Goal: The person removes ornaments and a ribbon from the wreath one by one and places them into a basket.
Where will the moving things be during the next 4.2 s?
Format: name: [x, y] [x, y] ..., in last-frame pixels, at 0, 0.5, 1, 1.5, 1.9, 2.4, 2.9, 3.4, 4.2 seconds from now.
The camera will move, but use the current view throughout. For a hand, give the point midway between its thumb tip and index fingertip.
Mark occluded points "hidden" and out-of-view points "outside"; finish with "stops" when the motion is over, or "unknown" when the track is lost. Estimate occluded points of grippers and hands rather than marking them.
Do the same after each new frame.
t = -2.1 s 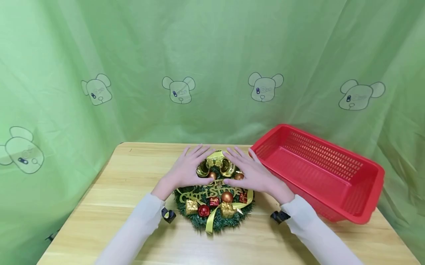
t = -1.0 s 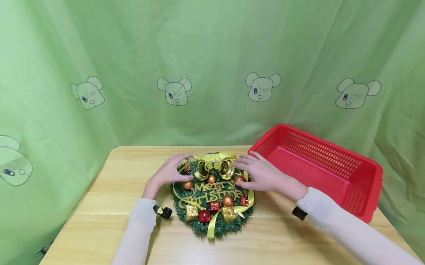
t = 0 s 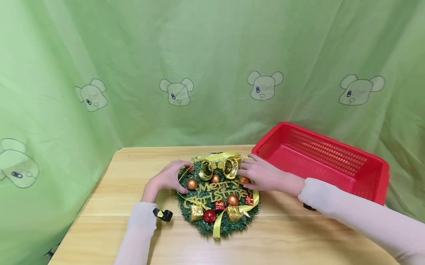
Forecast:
copper ball ornament: [244, 180] [244, 180] [244, 181] [242, 180] [242, 180] [242, 179] [247, 174] [266, 152] [295, 122]
right hand: [251, 178] [253, 180] [254, 180] [254, 179] [254, 179] [253, 178] [258, 172] [277, 153] [304, 126]

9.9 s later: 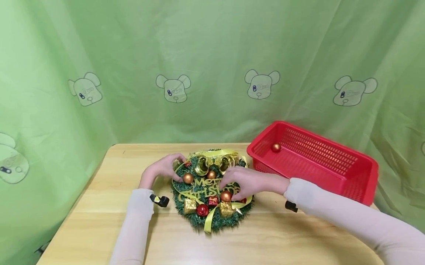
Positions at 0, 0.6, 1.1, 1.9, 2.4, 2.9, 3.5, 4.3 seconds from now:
copper ball ornament: [226, 197] [226, 196] [227, 194] [234, 176] [246, 157] [261, 142] [275, 138] [276, 144]
right hand: [235, 193] [235, 196] [236, 193] [244, 176] [257, 158] [271, 142] [284, 139] [286, 144]

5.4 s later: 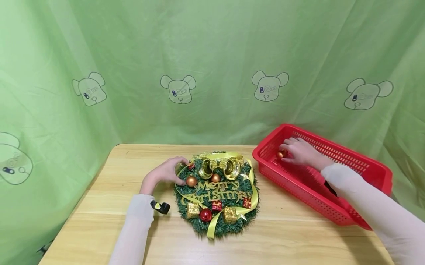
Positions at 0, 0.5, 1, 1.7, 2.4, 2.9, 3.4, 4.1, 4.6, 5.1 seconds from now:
right hand: [290, 155] [287, 155] [287, 156] [288, 156] [287, 140] [275, 137] [245, 151] [212, 170] [203, 174] [201, 180]

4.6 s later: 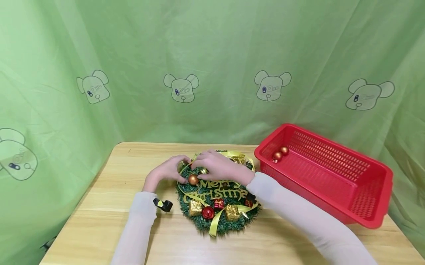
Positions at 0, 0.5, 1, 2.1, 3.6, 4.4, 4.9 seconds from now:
copper ball ornament: [193, 180] [193, 180] [193, 180] [196, 179] [213, 173] [235, 161] [250, 152]
right hand: [206, 173] [203, 178] [202, 181] [204, 181] [222, 174] [244, 162] [260, 155]

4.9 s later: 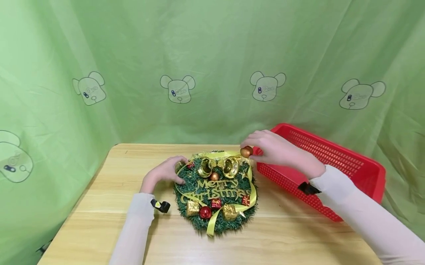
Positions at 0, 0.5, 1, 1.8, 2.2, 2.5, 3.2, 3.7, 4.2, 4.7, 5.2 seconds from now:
copper ball ornament: [246, 152] [259, 143] [270, 137] [285, 137] [288, 136] [290, 138] [289, 140] [289, 143] [289, 147] [287, 150] [287, 153]
right hand: [256, 154] [268, 145] [281, 139] [295, 139] [297, 139] [298, 141] [297, 142] [298, 143] [297, 147] [295, 151] [295, 154]

